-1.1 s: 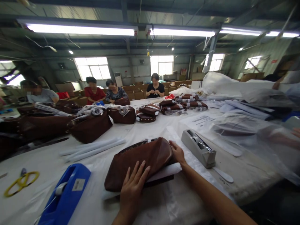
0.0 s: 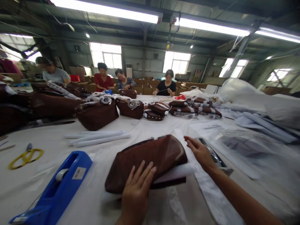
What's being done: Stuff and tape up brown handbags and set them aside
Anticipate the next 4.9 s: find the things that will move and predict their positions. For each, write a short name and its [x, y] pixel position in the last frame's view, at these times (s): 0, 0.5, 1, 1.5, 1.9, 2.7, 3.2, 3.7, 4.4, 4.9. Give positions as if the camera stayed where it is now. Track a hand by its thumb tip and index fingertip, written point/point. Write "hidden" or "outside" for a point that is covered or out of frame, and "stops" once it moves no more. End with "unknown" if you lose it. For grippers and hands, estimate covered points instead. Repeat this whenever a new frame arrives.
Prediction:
brown leather handbag: [146, 162] [140, 145] [153, 158] [159, 167] [159, 167] [158, 170] [159, 170] [159, 169] [160, 171] [157, 170]
translucent plastic wrapping strip: [175, 201] [175, 201] [175, 201] [175, 201] [175, 201] [175, 201] [175, 201] [175, 201] [175, 147] [187, 173]
left hand: [142, 182]/[154, 168] [128, 151]/[128, 145] [149, 166]/[142, 161] [162, 180]/[157, 178] [181, 204]/[182, 210] [164, 190]/[178, 183] [161, 193]/[172, 186] [164, 200]/[175, 183] [161, 188]/[179, 184] [165, 191]/[178, 181]
right hand: [185, 141]/[183, 137] [172, 199]/[154, 193] [182, 178]/[168, 176] [193, 181]/[188, 181] [192, 184]/[191, 183] [189, 168]/[185, 163] unknown

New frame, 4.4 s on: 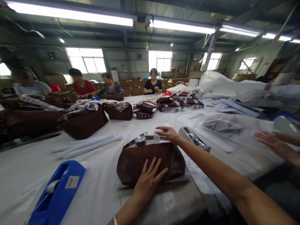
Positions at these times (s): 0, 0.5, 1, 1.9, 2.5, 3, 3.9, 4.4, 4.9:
translucent plastic wrapping strip: [157, 137] [170, 158] [167, 163] [167, 162] [166, 159] [165, 156] [168, 163] stops
left hand: [153, 177]/[168, 169] [157, 178]/[167, 167] [159, 178]/[171, 167] [156, 178]/[171, 167] [166, 179]/[172, 169] [167, 181]/[171, 171] [162, 181]/[171, 171] [164, 182]/[170, 173] [163, 181]/[168, 176]
right hand: [156, 133]/[155, 129] [177, 164]/[171, 162] [181, 188]/[174, 186] [188, 216]/[185, 218] [160, 154]/[158, 142] [170, 166]/[163, 158] [187, 210]/[177, 208] [176, 172]/[168, 172] [169, 163]/[167, 163]

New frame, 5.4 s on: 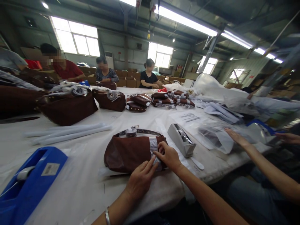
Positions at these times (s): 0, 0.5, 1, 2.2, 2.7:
left hand: [150, 171]/[158, 162] [154, 169]/[157, 156] [154, 169]/[156, 157] [153, 166]/[153, 152] [148, 161]/[149, 148]
right hand: [154, 151]/[158, 148] [166, 143]/[167, 142] [185, 135]/[185, 138] [212, 162]/[204, 157] [162, 160]/[165, 159]

